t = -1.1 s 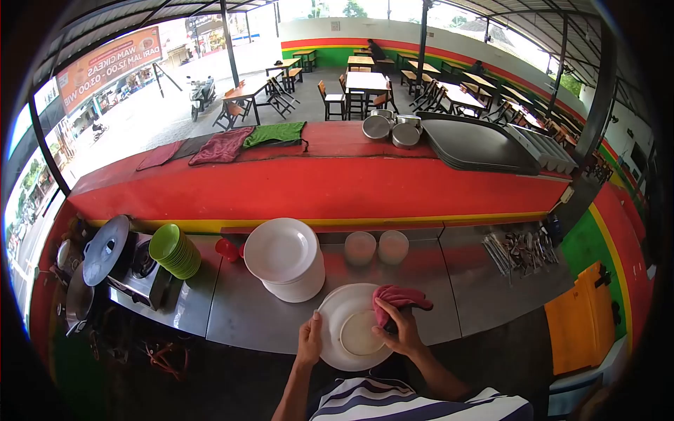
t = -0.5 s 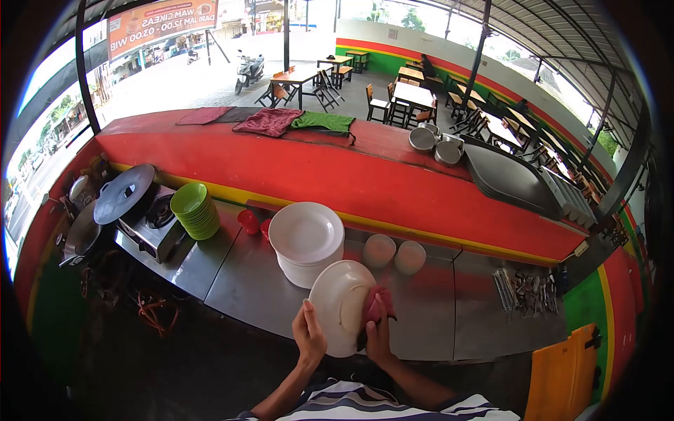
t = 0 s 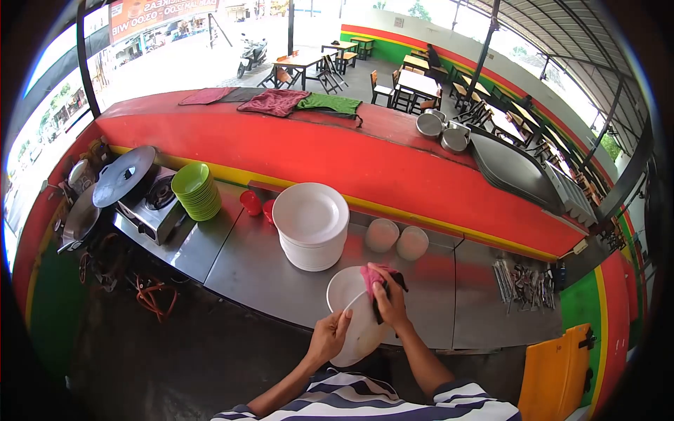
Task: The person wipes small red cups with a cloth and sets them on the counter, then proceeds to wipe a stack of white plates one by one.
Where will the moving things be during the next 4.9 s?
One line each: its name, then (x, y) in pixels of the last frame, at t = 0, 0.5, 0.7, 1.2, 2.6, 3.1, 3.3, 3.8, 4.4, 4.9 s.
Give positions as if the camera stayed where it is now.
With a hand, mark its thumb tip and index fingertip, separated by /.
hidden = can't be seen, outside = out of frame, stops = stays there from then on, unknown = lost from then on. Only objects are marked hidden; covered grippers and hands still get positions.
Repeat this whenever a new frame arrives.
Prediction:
white plate: (360, 328) (367, 338) (372, 332) (360, 319) (360, 288) (363, 281) (364, 280) (365, 279) (356, 283) (356, 283)
pink and black cloth: (379, 281) (377, 351) (390, 338) (397, 327) (396, 313) (398, 305) (400, 304) (400, 304) (403, 304) (346, 264)
left hand: (349, 312)/(346, 326) (349, 337)/(347, 333) (349, 327)/(349, 316) (334, 318)/(327, 297) (335, 295)/(328, 280) (335, 295)/(326, 282) (337, 296)/(326, 282) (337, 294)/(325, 282) (300, 276)/(305, 281) (291, 219)/(280, 204)
right hand: (375, 284)/(374, 265) (401, 323)/(391, 321) (395, 334)/(396, 320) (387, 330)/(402, 320) (387, 305)/(395, 305) (389, 300)/(400, 295) (389, 300)/(403, 295) (389, 299)/(401, 295) (405, 298)/(405, 300) (358, 259)/(365, 258)

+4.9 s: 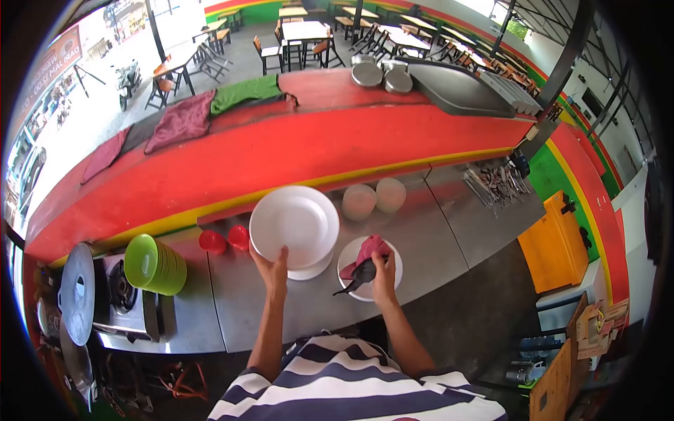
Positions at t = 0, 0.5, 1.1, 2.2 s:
pink and black cloth: (364, 261) (347, 279) (321, 247) (384, 240)
white plate: (294, 226) (271, 232) (325, 244) (354, 277)
left hand: (281, 248)/(256, 237) (245, 245)/(230, 233) (270, 254)/(286, 245) (324, 271)/(335, 269)
right hand: (376, 252)/(377, 245) (372, 267)/(361, 261) (300, 281)/(301, 247) (365, 258)/(392, 218)

